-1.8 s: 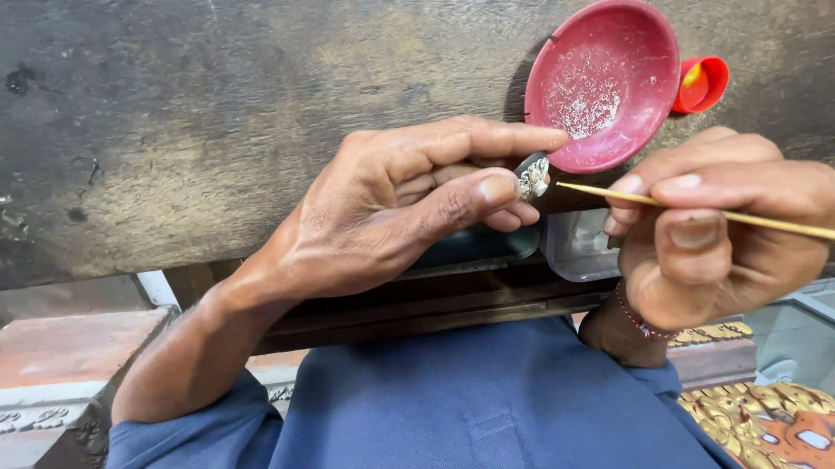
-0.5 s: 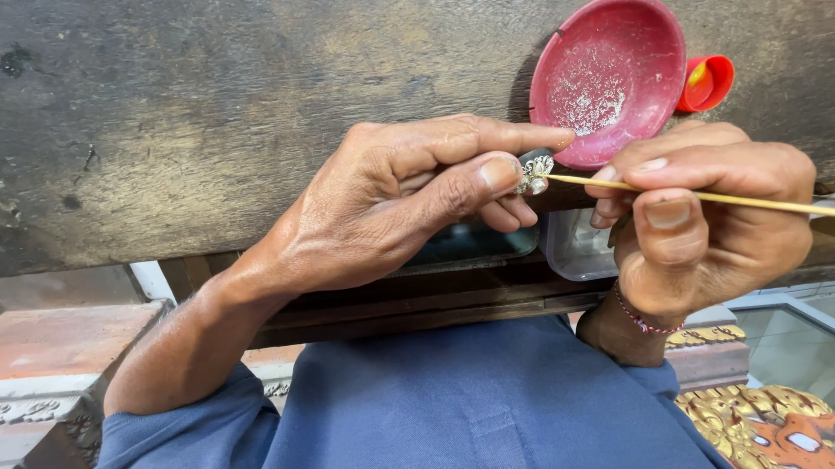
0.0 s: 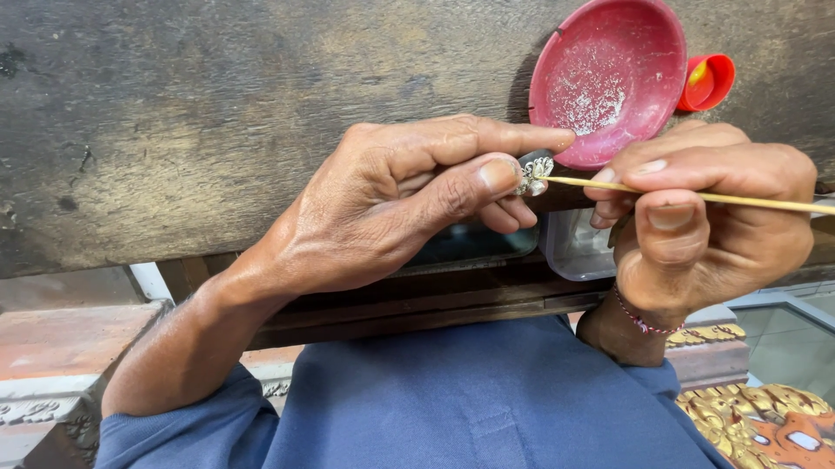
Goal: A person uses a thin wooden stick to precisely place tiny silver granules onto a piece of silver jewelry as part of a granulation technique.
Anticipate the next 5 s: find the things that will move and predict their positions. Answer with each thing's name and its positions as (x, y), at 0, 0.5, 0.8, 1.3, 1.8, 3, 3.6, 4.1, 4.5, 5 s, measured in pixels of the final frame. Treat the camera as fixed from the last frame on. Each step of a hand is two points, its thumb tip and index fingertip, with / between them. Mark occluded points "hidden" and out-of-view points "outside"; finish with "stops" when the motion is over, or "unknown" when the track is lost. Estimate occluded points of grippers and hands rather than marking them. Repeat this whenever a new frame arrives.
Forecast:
right hand: (674, 186)/(659, 174) (678, 183)/(658, 174) (682, 184)/(661, 175) (681, 181)/(663, 174) (683, 182)/(665, 175) (679, 186)/(660, 181) (675, 185)/(656, 180) (688, 181)/(657, 194) (676, 184)/(664, 182) (671, 188)/(659, 180)

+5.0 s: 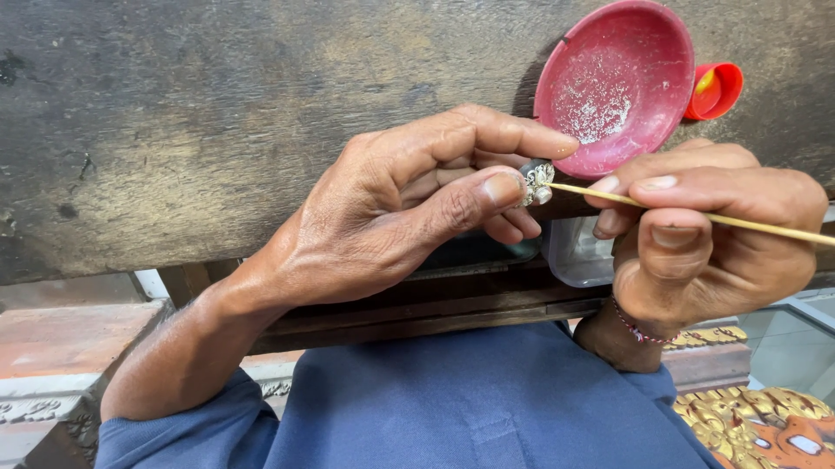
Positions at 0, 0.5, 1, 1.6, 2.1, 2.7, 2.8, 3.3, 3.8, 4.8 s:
ornate silver ring: (538, 182) (538, 183) (538, 183) (539, 182) (537, 182) (538, 182) (538, 181) (541, 192) (543, 189) (532, 163)
thin wooden stick: (693, 212) (691, 214) (691, 216) (690, 214) (688, 214) (690, 215) (690, 214) (698, 204) (698, 200) (713, 248)
left hand: (508, 179)/(565, 151) (508, 179)/(565, 151) (508, 179)/(565, 151) (512, 180)/(565, 156) (510, 181)/(564, 156) (510, 181)/(565, 151) (508, 178)/(565, 154) (515, 189)/(573, 159) (517, 185)/(574, 160) (511, 178)/(541, 130)
right hand: (677, 205)/(664, 193) (686, 208)/(664, 193) (683, 206)/(663, 198) (680, 207)/(657, 192) (679, 205)/(657, 196) (686, 205)/(661, 200) (695, 205)/(668, 200) (705, 193)/(666, 198) (700, 185)/(675, 188) (667, 222)/(676, 209)

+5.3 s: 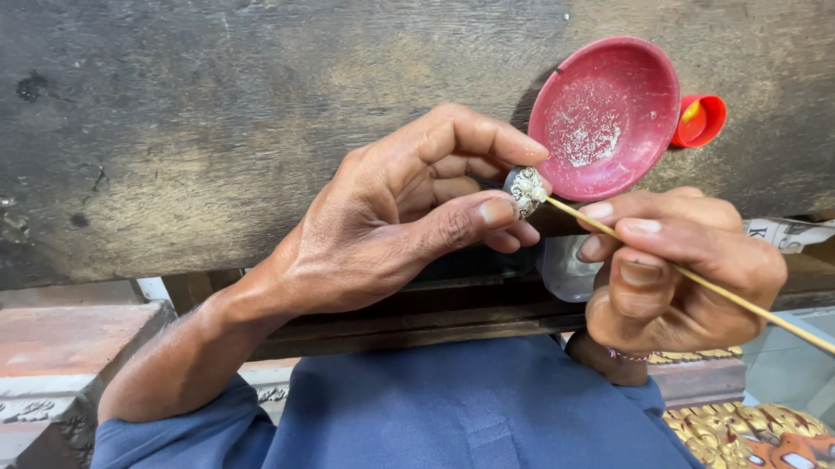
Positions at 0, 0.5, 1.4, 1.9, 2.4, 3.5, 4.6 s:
thin wooden stick: (691, 275) (688, 262) (682, 263) (679, 262) (694, 259) (735, 213) (717, 200)
left hand: (502, 205)/(536, 159) (494, 195)/(557, 170) (493, 196)/(560, 172) (495, 196)/(559, 173) (495, 201)/(562, 176) (506, 182)/(562, 165) (499, 172)/(556, 160)
right hand: (643, 249)/(648, 230) (662, 250)/(659, 226) (644, 247)/(634, 229) (644, 247)/(637, 230) (674, 245)/(674, 227) (705, 179)/(688, 183) (683, 173)/(680, 172)

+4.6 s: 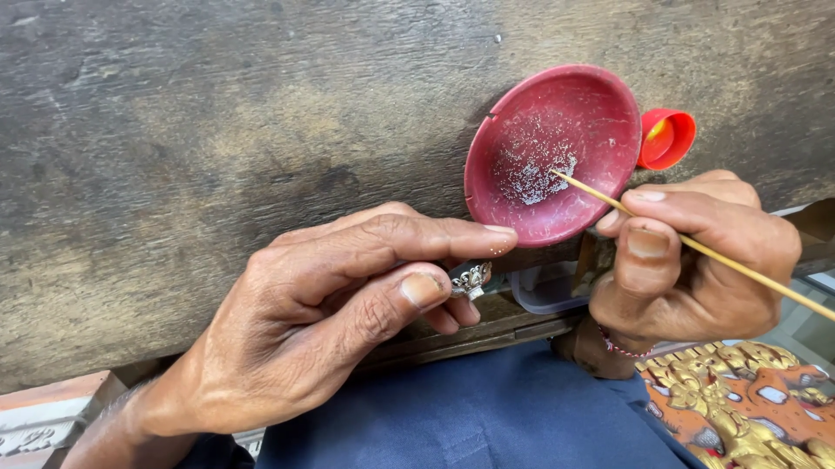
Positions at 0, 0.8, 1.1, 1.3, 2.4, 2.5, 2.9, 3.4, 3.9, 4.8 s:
ornate silver ring: (471, 280) (474, 286) (466, 305) (460, 319) (461, 332) (460, 333) (463, 330) stops
thin wooden stick: (694, 244) (701, 249) (704, 268) (676, 315) (648, 334) (647, 337) (647, 332) (644, 330) (642, 331) (651, 337)
left hand: (428, 280)/(502, 235) (437, 287)/(508, 239) (430, 313)/(505, 255) (426, 335)/(500, 264) (422, 352)/(504, 278) stops
right hand: (655, 216)/(652, 203) (656, 220)/(648, 202) (696, 260)/(683, 235) (692, 330)/(663, 287) (636, 342)/(634, 289) (633, 345)/(632, 291) (629, 339)/(632, 289) (634, 338)/(635, 292) (631, 340)/(628, 291) (643, 341)/(634, 301)

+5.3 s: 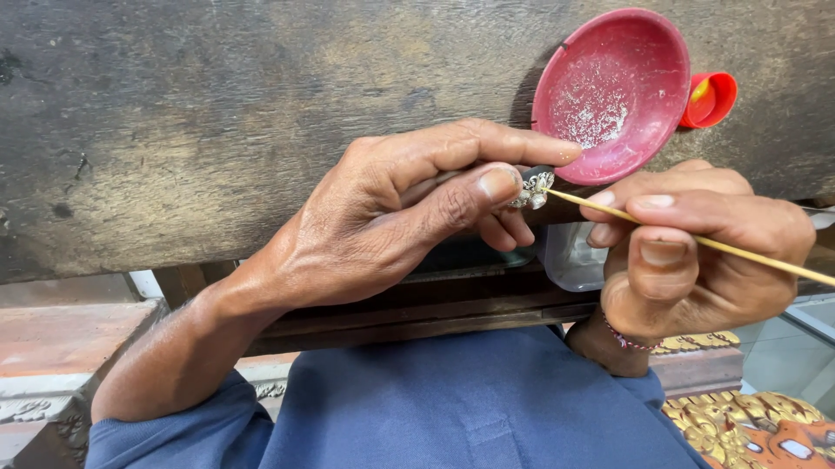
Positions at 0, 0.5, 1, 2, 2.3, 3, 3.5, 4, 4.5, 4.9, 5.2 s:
ornate silver ring: (534, 188) (534, 187) (534, 187) (535, 187) (533, 187) (533, 186) (533, 187) (539, 185) (547, 177) (543, 174) (540, 175)
thin wooden stick: (691, 237) (691, 236) (691, 237) (689, 235) (689, 236) (688, 236) (687, 238) (697, 236) (736, 240) (716, 240) (710, 246)
left hand: (504, 180)/(567, 156) (503, 180)/(568, 156) (506, 180)/(568, 156) (506, 180)/(570, 156) (504, 180)/(567, 156) (503, 180)/(566, 155) (505, 179)/(567, 155) (511, 176)/(572, 154) (521, 183)/(560, 143) (516, 183)/(550, 141) (515, 180)/(550, 142)
right hand: (664, 223)/(653, 206) (662, 221)/(652, 205) (665, 224)/(648, 206) (664, 223)/(649, 205) (662, 220)/(646, 203) (664, 222)/(647, 204) (662, 221)/(641, 206) (678, 220)/(651, 204) (694, 219)/(677, 202) (687, 220)/(659, 206) (667, 222)/(640, 205)

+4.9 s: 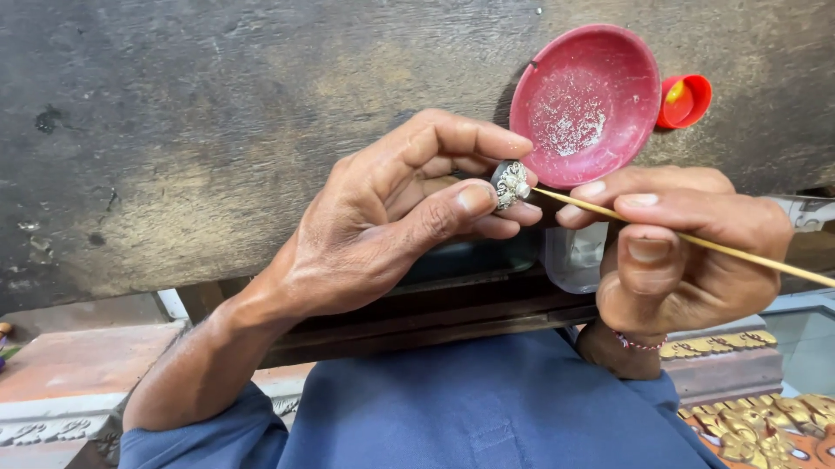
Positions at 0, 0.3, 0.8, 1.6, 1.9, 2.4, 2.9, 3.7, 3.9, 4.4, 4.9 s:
thin wooden stick: (684, 236) (679, 241) (674, 238) (666, 241) stops
left hand: (482, 194)/(519, 152) (481, 191)/(520, 154) (482, 191)/(535, 161) stops
right hand: (653, 218)/(631, 206) (635, 221)/(613, 206) (644, 221)/(624, 207) (630, 224)/(615, 212) (632, 223)/(617, 211) (632, 222)/(614, 211) (630, 230)/(612, 210) stops

